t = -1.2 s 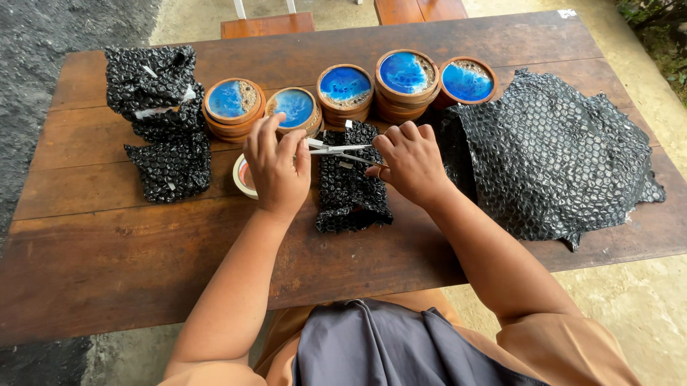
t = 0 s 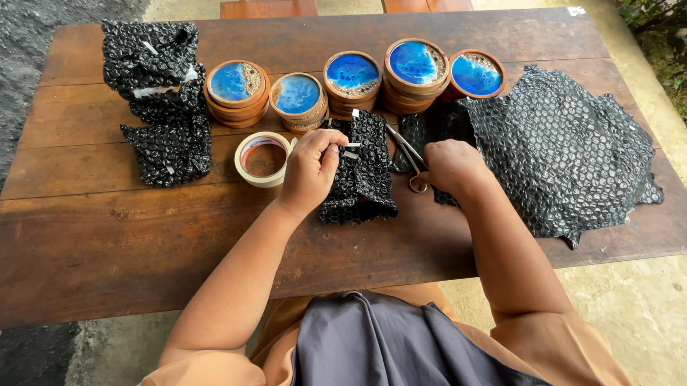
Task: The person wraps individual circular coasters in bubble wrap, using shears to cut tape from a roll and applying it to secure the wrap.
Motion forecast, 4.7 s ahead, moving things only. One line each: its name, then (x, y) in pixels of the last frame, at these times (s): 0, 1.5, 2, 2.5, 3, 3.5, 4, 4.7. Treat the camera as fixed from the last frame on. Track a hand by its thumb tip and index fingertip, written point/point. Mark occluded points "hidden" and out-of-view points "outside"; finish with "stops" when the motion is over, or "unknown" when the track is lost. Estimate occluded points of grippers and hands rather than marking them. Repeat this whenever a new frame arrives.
small piece of tape: (350, 145) (336, 139) (325, 170) (315, 202) (309, 212) (332, 162) (344, 145) (364, 169)
left hand: (333, 144)/(345, 145) (356, 210)/(350, 173) (351, 203)/(356, 177) (358, 211)/(353, 183) (353, 213)/(356, 181) (343, 192)/(351, 182) (357, 199)/(350, 186) (352, 193)/(350, 175)
right hand: (420, 181)/(436, 172) (359, 198)/(346, 138) (374, 198)/(344, 165) (358, 234)/(325, 195) (356, 224)/(322, 208) (365, 194)/(342, 159) (360, 199)/(352, 148) (367, 171)/(369, 165)

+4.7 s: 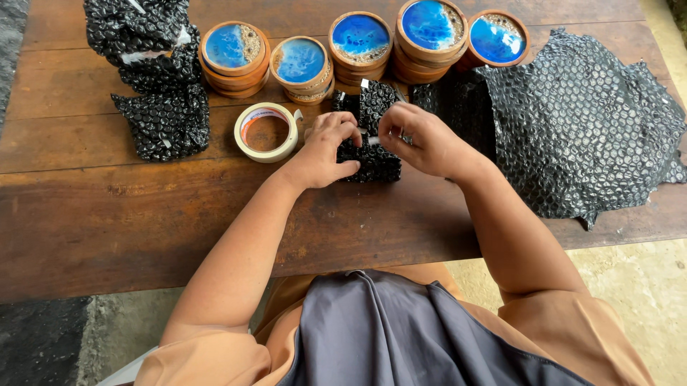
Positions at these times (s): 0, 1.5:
right hand: (377, 143)/(379, 136) (361, 161)/(364, 151)

